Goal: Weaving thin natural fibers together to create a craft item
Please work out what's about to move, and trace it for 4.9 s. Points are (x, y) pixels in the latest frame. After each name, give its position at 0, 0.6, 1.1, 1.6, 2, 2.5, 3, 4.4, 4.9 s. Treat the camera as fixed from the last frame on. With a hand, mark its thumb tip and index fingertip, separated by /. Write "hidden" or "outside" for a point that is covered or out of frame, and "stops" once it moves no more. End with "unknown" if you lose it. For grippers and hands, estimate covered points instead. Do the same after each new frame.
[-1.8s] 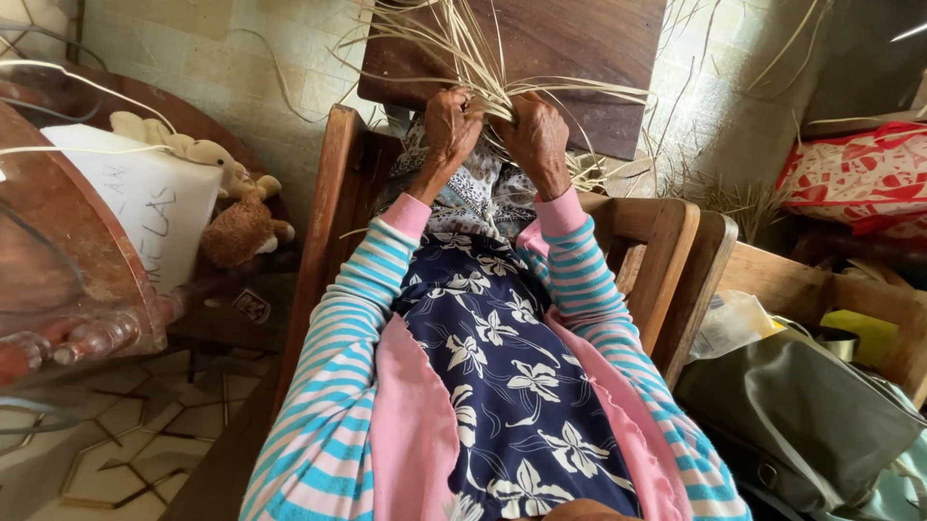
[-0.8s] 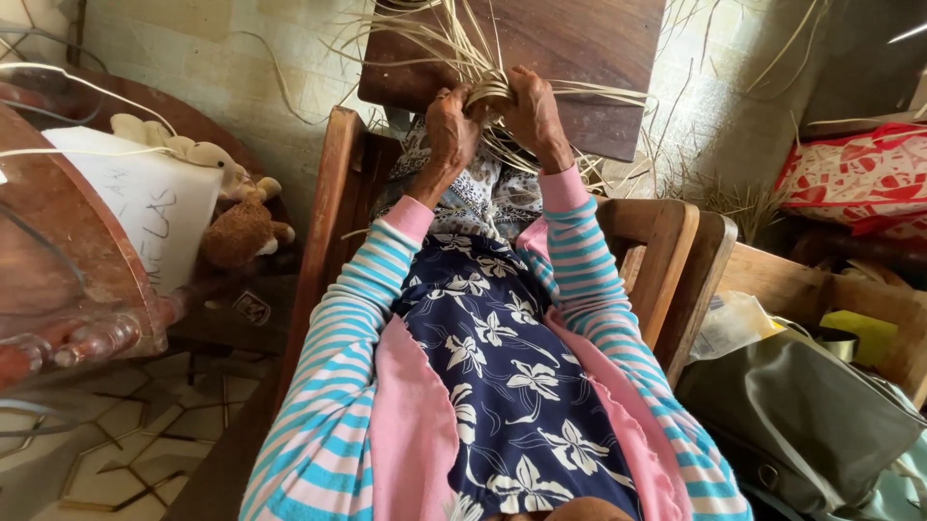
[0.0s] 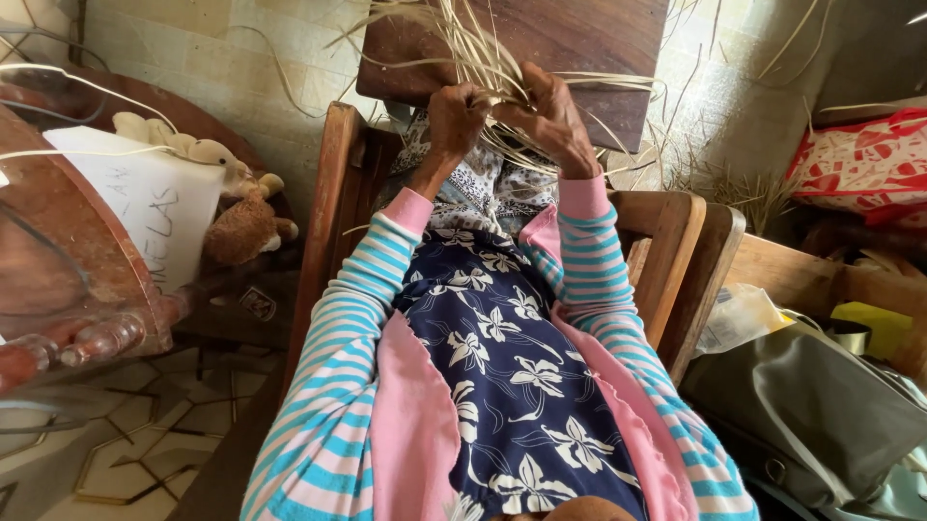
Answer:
small woven fiber piece with long loose ends: (500, 98) (501, 104) (505, 94) (499, 83) (491, 75) (496, 80) (487, 78) (499, 70) (499, 70)
single long thin fiber strand: hidden hidden hidden hidden hidden hidden outside (519, 209) (656, 175)
left hand: (477, 96)/(478, 113) (488, 109)/(481, 99) (507, 109)/(500, 103) (496, 85)/(492, 92) (495, 74)/(498, 59) (493, 53)/(488, 48) outside (509, 215)/(507, 216) (468, 113)/(467, 119)
right hand: (496, 106)/(516, 105) (500, 120)/(522, 123) (505, 105)/(513, 99) (681, 20)/outside (569, 80)/(637, 31) (526, 118)/(517, 97) (525, 108)/(516, 88) (528, 214)/(530, 214) (848, 323)/(859, 325)

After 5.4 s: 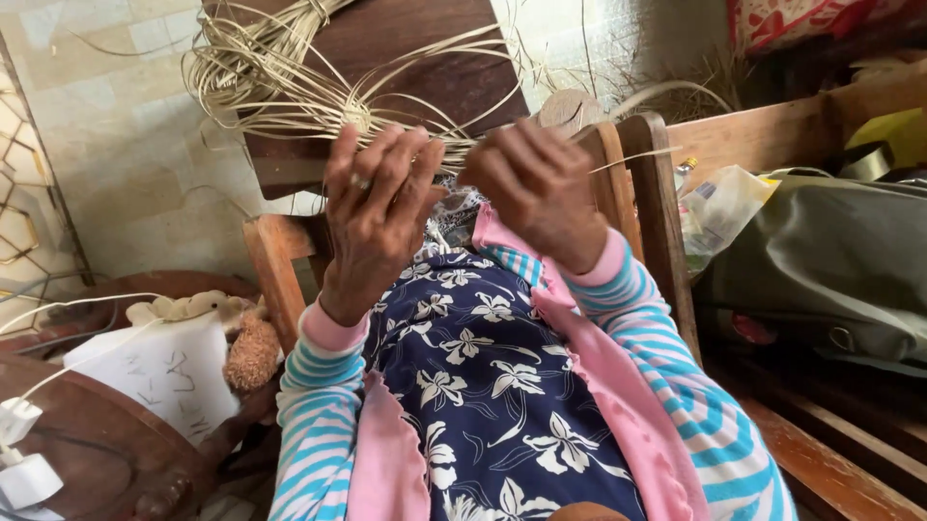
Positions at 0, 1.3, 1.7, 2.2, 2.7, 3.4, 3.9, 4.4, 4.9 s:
single long thin fiber strand: (456, 179) (428, 22) (356, 63) (392, 197) (376, 262) (410, 175) (432, 133) (413, 140) (411, 146)
left hand: (439, 176)/(428, 145) (285, 56)/(296, 68) (360, 74)/(353, 78) (391, 108)/(439, 142) (132, 34)/(140, 24) (397, 157)/(403, 161) (423, 126)/(423, 123) (402, 137)/(405, 132) (403, 144)/(408, 140)
right hand: (484, 141)/(481, 154) outside (374, 81)/(365, 60) (389, 190)/(381, 172) (462, 195)/(447, 187) (405, 172)/(422, 197) (428, 139)/(431, 140) (411, 158)/(410, 158) (405, 156)/(405, 156)

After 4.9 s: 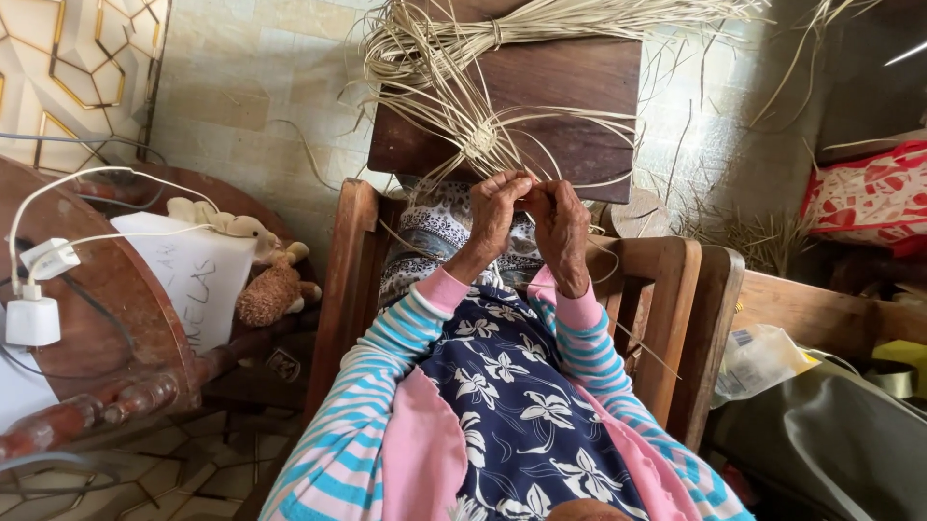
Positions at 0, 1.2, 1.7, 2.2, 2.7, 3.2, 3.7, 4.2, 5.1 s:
single long thin fiber strand: (540, 185) (513, 210) (504, 204) (487, 204) (481, 205) (476, 204) (515, 239) (548, 237) (536, 238)
left hand: (532, 181)/(535, 179) (464, 116)/(471, 120) (441, 86)/(447, 90) (413, 60)/(419, 65) (376, 28)/(386, 46) (342, 12)/(356, 38) (380, 56)/(345, 39) (547, 241)/(541, 235) (536, 225)/(535, 220)
right hand: (534, 192)/(534, 192) (527, 244)/(523, 250) (524, 250)/(524, 256) (521, 258)/(522, 266) (523, 263)/(523, 274) (519, 267)/(524, 276) (531, 250)/(535, 263) (548, 241)/(547, 250) (545, 244)/(543, 249)

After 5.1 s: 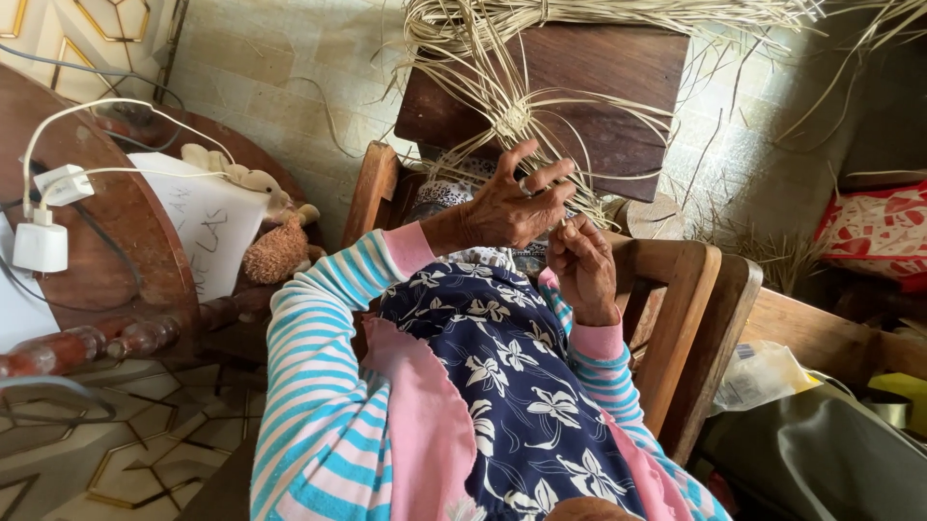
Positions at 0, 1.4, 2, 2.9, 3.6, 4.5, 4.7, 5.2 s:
single long thin fiber strand: (562, 220) (490, 171) (468, 169) (489, 191) (504, 192) (564, 205) (569, 197) (573, 152)
left hand: (566, 204)/(565, 200) (395, 39)/(401, 49) (367, 72)/(371, 69) (370, 66)/(371, 79) (329, 61)/(340, 62) (553, 108)/(555, 122) (561, 99)/(565, 106) (583, 147)/(577, 155)
right hand: (568, 228)/(565, 233) (542, 248)/(548, 258) (541, 252)/(546, 263) (623, 259)/(619, 260) (653, 278)/(645, 282) (587, 199)/(561, 202) (582, 192)/(580, 205) (587, 135)/(584, 147)

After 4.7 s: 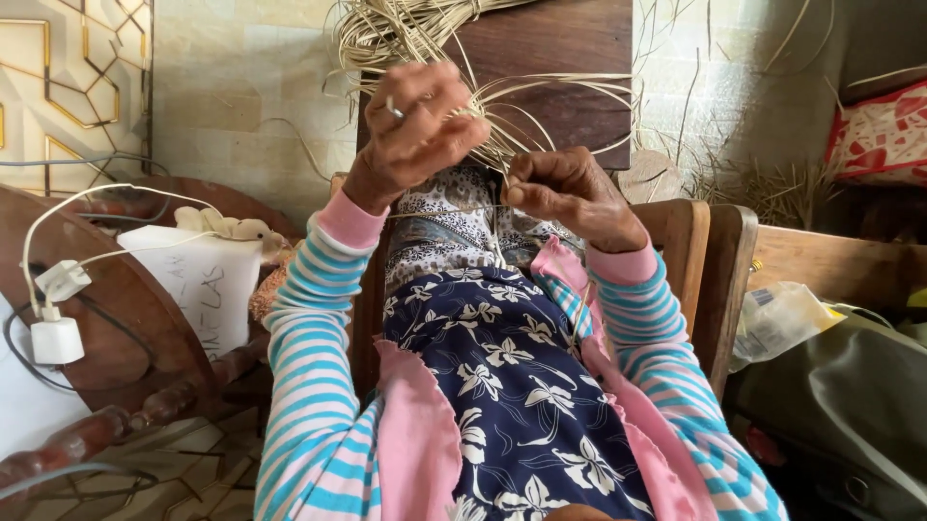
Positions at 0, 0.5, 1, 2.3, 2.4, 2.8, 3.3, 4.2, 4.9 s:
single long thin fiber strand: (503, 200) (513, 146) (504, 154) (488, 190) (487, 190) (491, 184) (494, 192) (498, 197) (497, 202)
left hand: (476, 103)/(478, 110) (520, 140)/(518, 149) (505, 148)/(505, 156) (484, 160)/(485, 172) (490, 158)/(493, 167) (493, 161)/(495, 165) (501, 169)/(501, 175) (501, 172)/(499, 185) (505, 176)/(504, 185)
right hand: (510, 194)/(514, 207) (523, 126)/(524, 139) (509, 144)/(512, 148) (573, 113)/(570, 119) (534, 136)/(532, 136) (501, 158)/(503, 162) (506, 161)/(503, 162) (506, 167)/(509, 170) (508, 172)/(507, 176)

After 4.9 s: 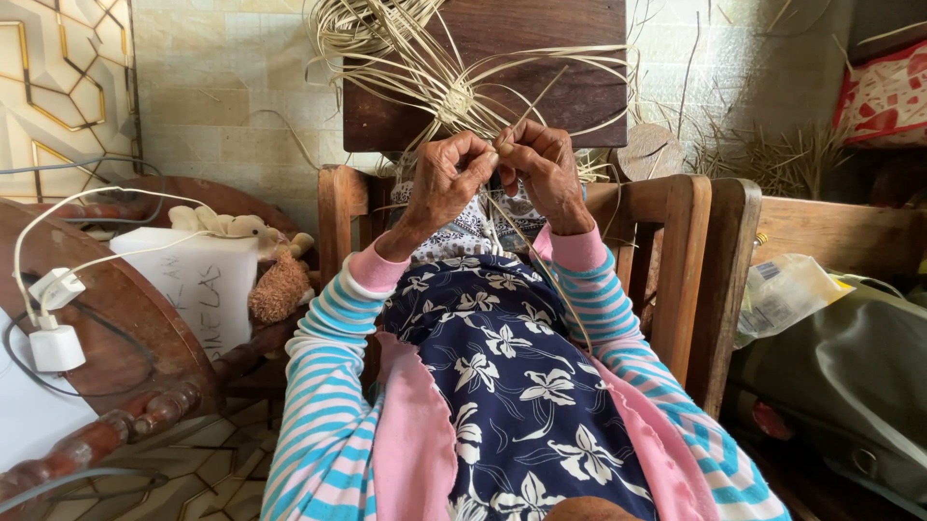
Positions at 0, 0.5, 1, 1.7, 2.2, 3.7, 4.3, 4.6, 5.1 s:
single long thin fiber strand: (490, 181) (489, 183) (491, 184) (500, 195) (491, 196) (499, 197) (496, 193) (496, 203) (513, 244)
left hand: (496, 153)/(496, 163) (498, 155)/(497, 164) (501, 162)/(499, 170) (506, 172)/(502, 186) (499, 162)/(496, 169) (497, 163)/(500, 167) (492, 165)/(495, 165) (497, 172)/(498, 178) (517, 207)/(516, 214)
right hand: (500, 149)/(499, 153) (501, 146)/(498, 151) (513, 140)/(511, 145) (552, 111)/(558, 117) (537, 133)/(541, 142) (521, 149)/(516, 151) (498, 159)/(500, 159) (505, 157)/(510, 166) (652, 105)/(642, 111)

